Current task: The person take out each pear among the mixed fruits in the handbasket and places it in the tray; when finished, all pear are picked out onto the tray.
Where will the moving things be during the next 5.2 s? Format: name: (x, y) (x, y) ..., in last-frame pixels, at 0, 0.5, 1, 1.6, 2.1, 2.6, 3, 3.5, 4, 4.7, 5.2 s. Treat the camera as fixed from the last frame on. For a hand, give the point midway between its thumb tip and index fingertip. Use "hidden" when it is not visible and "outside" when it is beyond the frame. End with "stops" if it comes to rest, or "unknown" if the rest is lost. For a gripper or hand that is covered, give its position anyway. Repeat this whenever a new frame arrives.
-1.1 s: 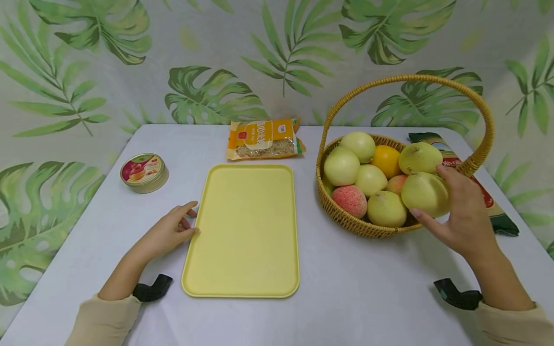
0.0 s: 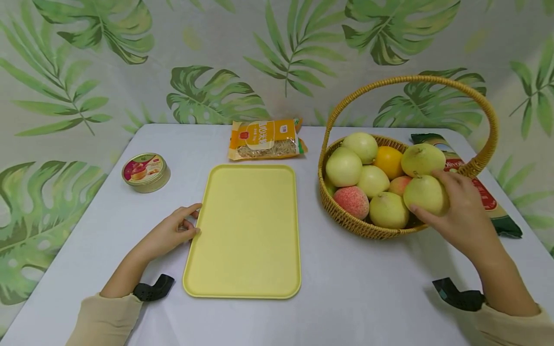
yellow-green pear: (425, 196) (408, 184) (301, 170) (251, 174) (243, 173) stops
right hand: (423, 191) (408, 183) (305, 167) (253, 168) (245, 167) (246, 165) (272, 169) (355, 161) (403, 150) (413, 150) (412, 152)

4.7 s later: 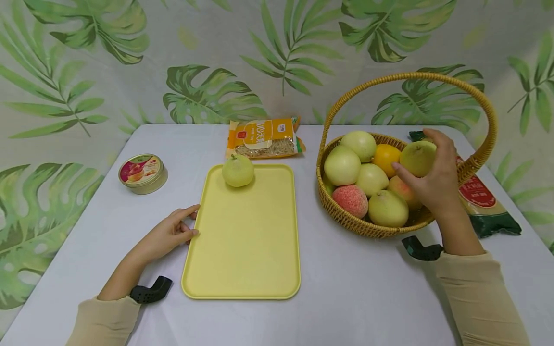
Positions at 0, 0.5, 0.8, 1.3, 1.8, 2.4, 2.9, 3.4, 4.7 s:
yellow-green pear: (419, 159) (418, 158) (418, 158) (418, 158) (418, 158) (417, 156) (377, 168) (286, 181) (269, 170)
right hand: (411, 148) (411, 150) (412, 150) (414, 149) (415, 150) (416, 147) (379, 161) (289, 176) (275, 165)

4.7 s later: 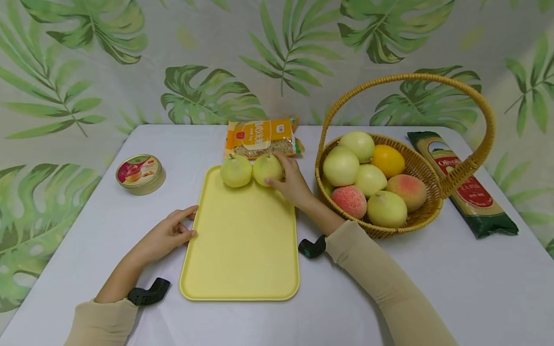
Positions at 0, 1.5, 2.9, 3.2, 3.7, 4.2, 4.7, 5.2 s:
pale green pear: (340, 166) (340, 166) (338, 166) (335, 167) (337, 167) (327, 171) (260, 180) (247, 199)
right hand: (274, 165) (341, 157) (340, 160) (335, 161) (338, 160) (328, 167) (265, 178) (250, 196)

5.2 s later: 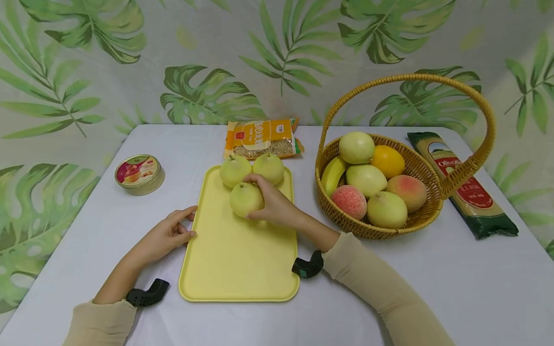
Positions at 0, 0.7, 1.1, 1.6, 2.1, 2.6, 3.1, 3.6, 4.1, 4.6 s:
right hand: (250, 196) (243, 193) (244, 191) (299, 188) (366, 188) (379, 194) (382, 200) (382, 202) (379, 204) (385, 198)

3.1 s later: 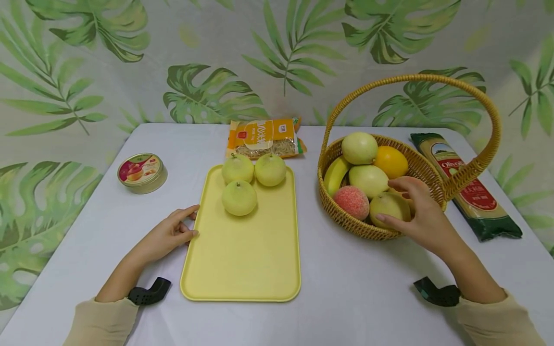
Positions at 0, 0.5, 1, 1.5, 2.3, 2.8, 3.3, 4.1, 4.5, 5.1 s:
yellow-green pear: (390, 210) (389, 210) (389, 210) (391, 206) (309, 189) (277, 198) (274, 197) stops
right hand: (385, 201) (385, 203) (382, 205) (388, 199) (315, 185) (279, 190) (279, 192) (328, 187) (371, 156) (367, 134)

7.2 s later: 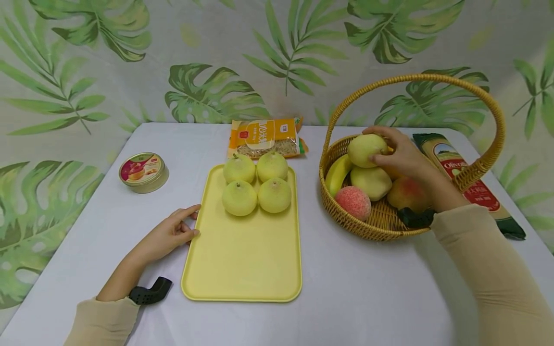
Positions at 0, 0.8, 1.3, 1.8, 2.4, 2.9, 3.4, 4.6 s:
pale green pear: (367, 151) (342, 180) (276, 230) (258, 236) (247, 236) (244, 234) stops
right hand: (368, 143) (344, 174) (275, 221) (258, 230) (251, 233) (250, 232) (250, 229) (372, 163)

